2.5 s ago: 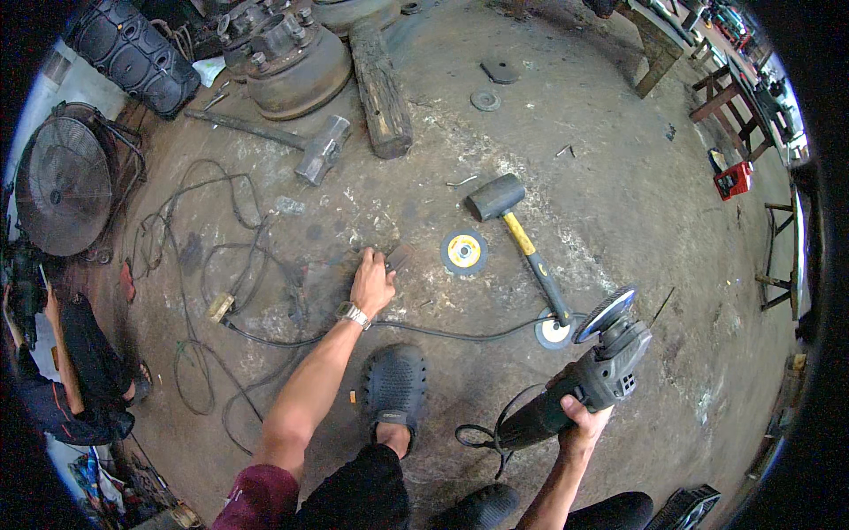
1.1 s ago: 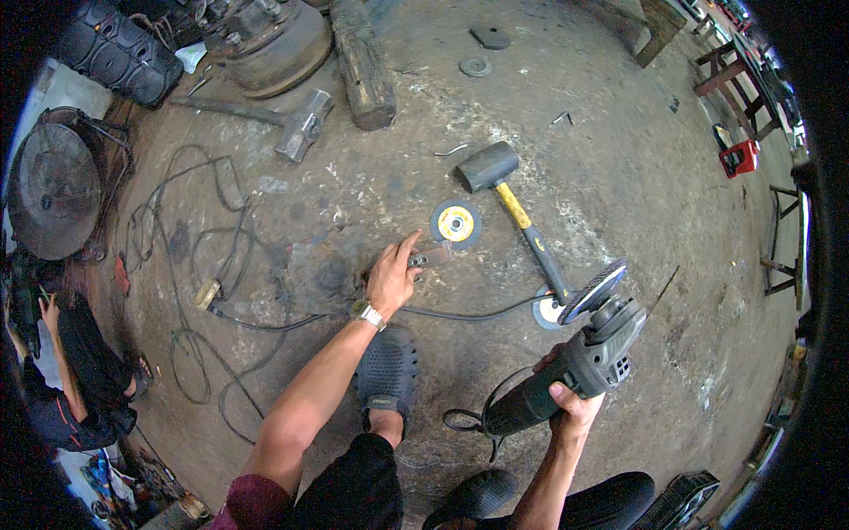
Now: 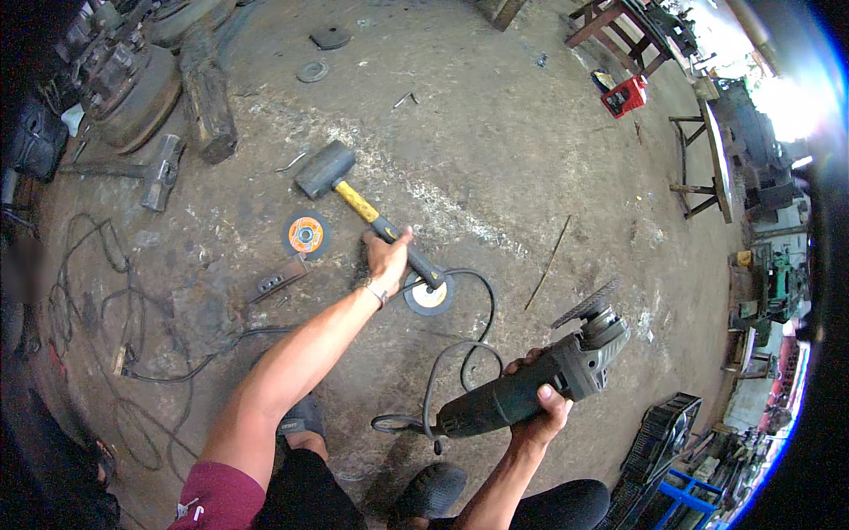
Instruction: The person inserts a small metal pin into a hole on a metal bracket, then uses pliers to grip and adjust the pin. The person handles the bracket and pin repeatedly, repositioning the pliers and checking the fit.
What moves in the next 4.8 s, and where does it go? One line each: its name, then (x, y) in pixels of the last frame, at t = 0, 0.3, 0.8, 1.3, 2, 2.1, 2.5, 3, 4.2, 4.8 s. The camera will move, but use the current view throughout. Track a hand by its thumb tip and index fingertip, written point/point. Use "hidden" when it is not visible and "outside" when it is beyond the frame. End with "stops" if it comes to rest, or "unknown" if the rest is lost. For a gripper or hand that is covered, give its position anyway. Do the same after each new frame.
green angle grinder: (547, 379) (546, 392) (482, 358) (429, 357) (370, 332) (380, 332) (393, 333) (389, 366) (381, 343) (368, 340)
rubber mallet with yellow and black handle: (356, 203) (332, 189) (204, 324) (211, 357) stops
left hand: (408, 230)/(384, 232) (367, 213)/(360, 205) (232, 376)/(216, 364) (239, 394)/(206, 372) (380, 412)/(348, 362) (383, 411)/(349, 365) (398, 410)/(371, 367) (240, 373)/(223, 370) (370, 425)/(363, 381) (377, 426)/(353, 374)
right hand: (542, 390)/(548, 349) (557, 406)/(560, 353) (488, 371)/(489, 322) (449, 360)/(423, 324) (375, 328)/(363, 308) (396, 326)/(368, 311) (424, 337)/(378, 308) (397, 366)/(380, 328) (370, 361)/(359, 333) (345, 364)/(352, 340)

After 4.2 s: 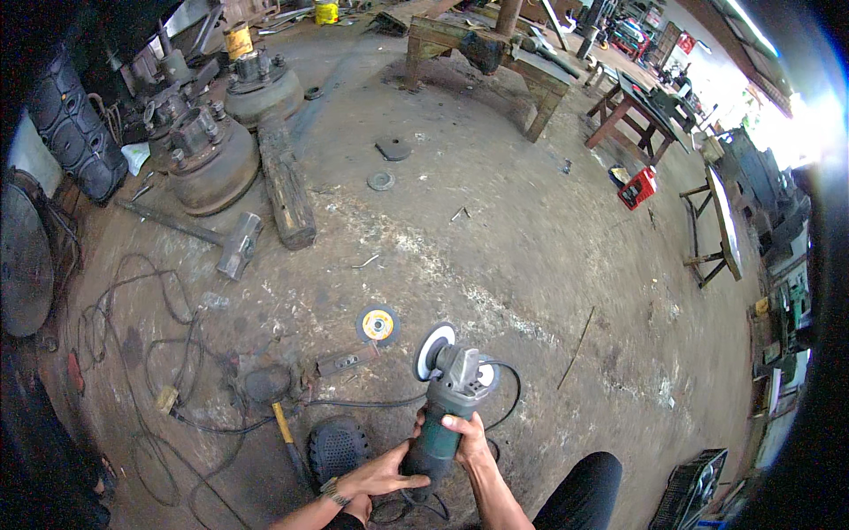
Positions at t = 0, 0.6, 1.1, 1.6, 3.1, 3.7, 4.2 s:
green angle grinder: (447, 411) (434, 410) (424, 421) (443, 424) (447, 412) (450, 402) (449, 418)
left hand: (434, 476)/(426, 444) (436, 480)/(416, 439) (425, 486)/(411, 451) (428, 485)/(412, 453) (421, 446)/(415, 429) (414, 444)/(410, 429) (412, 447)/(405, 427)
right hand: (442, 422)/(429, 404) (418, 427)/(421, 410) (411, 429)/(410, 415) (437, 425)/(431, 412) (457, 403)/(440, 396) stops

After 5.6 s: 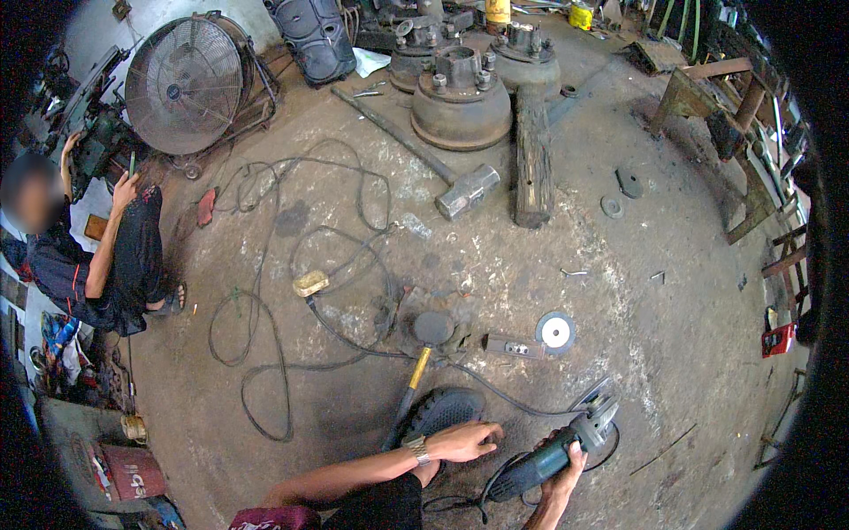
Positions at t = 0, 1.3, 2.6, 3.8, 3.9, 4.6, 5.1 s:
green angle grinder: (557, 450) (565, 413) (589, 372) stops
left hand: (495, 449)/(500, 434) (540, 468)/(543, 434) (454, 351)/(459, 345) (398, 163)/(400, 161) (397, 152)/(400, 150) (389, 112)/(380, 98) (373, 124)/(372, 117)
right hand: (577, 443)/(569, 432) (556, 419)/(566, 400) (570, 389)/(595, 380) (524, 178)/(544, 158) (524, 179)/(545, 158) (527, 204)/(549, 177) (532, 204)/(544, 179)

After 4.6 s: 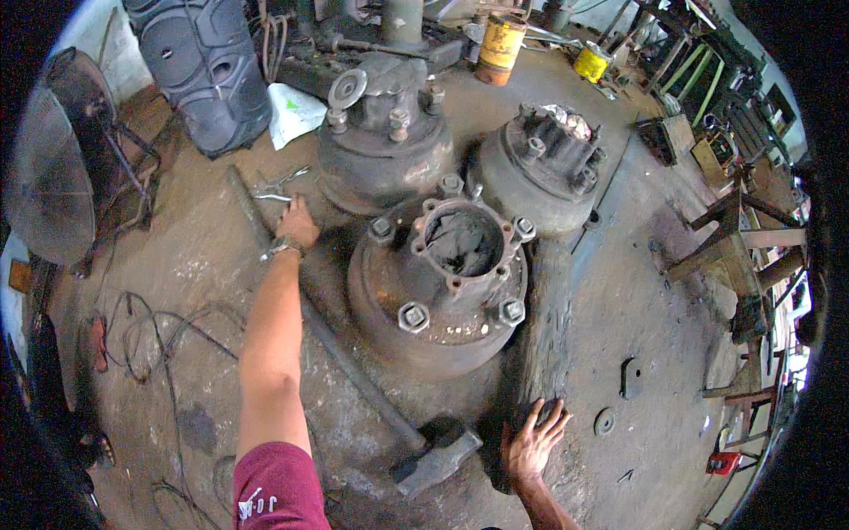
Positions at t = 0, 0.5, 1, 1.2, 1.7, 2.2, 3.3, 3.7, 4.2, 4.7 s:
silver locking pliers: (277, 188) (276, 199) (286, 211) (285, 216) (306, 253) outside outside outside outside outside
left hand: (311, 228)/(299, 197) (289, 237)/(288, 221) (292, 251)/(291, 242) (297, 250)/(296, 245) (277, 267)/(280, 256) outside outside outside outside outside
right hand: (507, 431)/(545, 402) (514, 435)/(538, 404) (502, 430)/(542, 400) (502, 428)/(540, 400) (506, 423)/(542, 394) (499, 416)/(541, 383) outside outside outside outside

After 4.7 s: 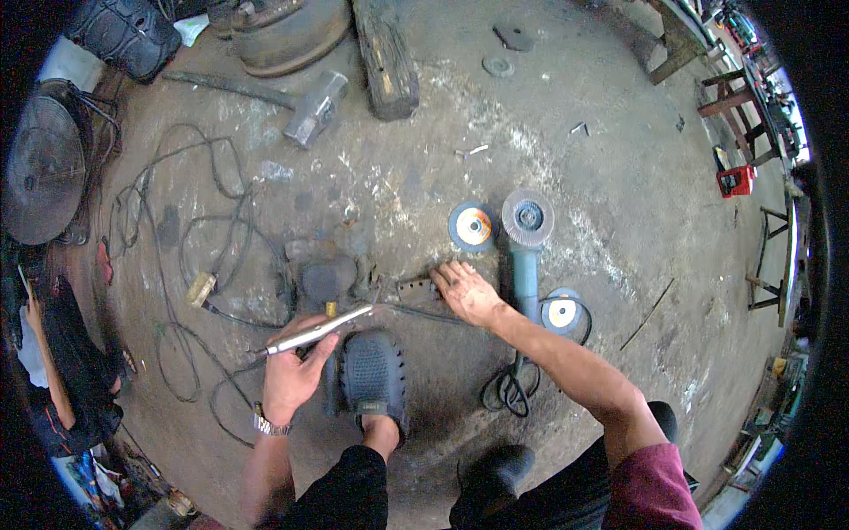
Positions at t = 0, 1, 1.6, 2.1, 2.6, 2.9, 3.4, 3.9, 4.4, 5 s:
silver locking pliers: (316, 331) (338, 230) (339, 212) (330, 217) (307, 229) (296, 239) (333, 219) (338, 204) (351, 277) (357, 300)
long rusty metal bracket with holes: (424, 286) (400, 214) stops
small metal piece with holes: hidden hidden (426, 243) (430, 206) (431, 205) (431, 204) (427, 208) (425, 210) (446, 228) (445, 240)
left hand: (335, 336)/(328, 324) (362, 232)/(353, 221) (363, 214)/(362, 214) (344, 223)/(340, 223) (272, 209)/(307, 221) (259, 221)/(294, 230) (352, 221)/(342, 220) (326, 201)/(343, 209) (326, 292)/(357, 269) (359, 345)/(366, 288)
right hand: (444, 296)/(435, 273) (440, 220)/(426, 201) (434, 276)/(423, 243) (427, 220)/(430, 200) (429, 217)/(429, 196) (429, 218)/(428, 197) (430, 223)/(426, 202) (428, 227)/(422, 202) (440, 240)/(446, 218) (447, 254)/(458, 226)

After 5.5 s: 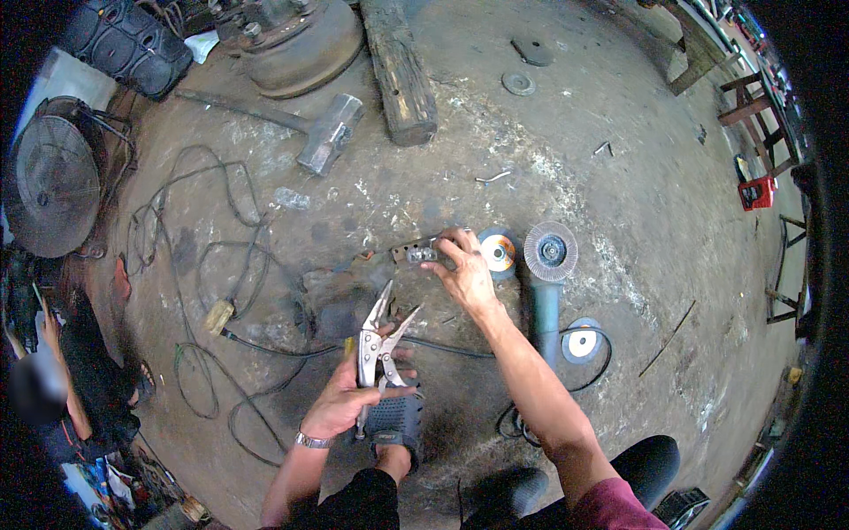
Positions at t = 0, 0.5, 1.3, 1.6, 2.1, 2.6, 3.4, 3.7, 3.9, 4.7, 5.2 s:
silver locking pliers: (379, 347) (393, 350) (377, 337) (358, 301) (329, 243) (338, 254) (353, 273) (362, 280) (360, 295) (342, 258) (289, 254)
small metal piece with holes: (422, 253) (430, 246) (428, 242) (423, 242) (415, 248) (421, 248) (435, 263) (428, 276) (423, 284) (425, 275) (424, 255)
left hand: (386, 398)/(390, 329) (389, 391)/(391, 347) (379, 381)/(391, 367) (348, 355)/(362, 345) (308, 290)/(319, 284) (304, 295)/(313, 288) (301, 303)/(323, 296) (307, 309)/(330, 301) (310, 315)/(331, 306) (293, 281)/(312, 271) (287, 269)/(307, 265)
right hand: (430, 267)/(440, 247) (432, 256)/(432, 238) (430, 249)/(436, 231) (428, 250)/(424, 233) (426, 255)/(419, 236) (434, 251)/(426, 234) (439, 276)/(440, 252) (433, 290)/(433, 263) (428, 295)/(427, 271) (434, 288)/(434, 266) (442, 264)/(434, 244)

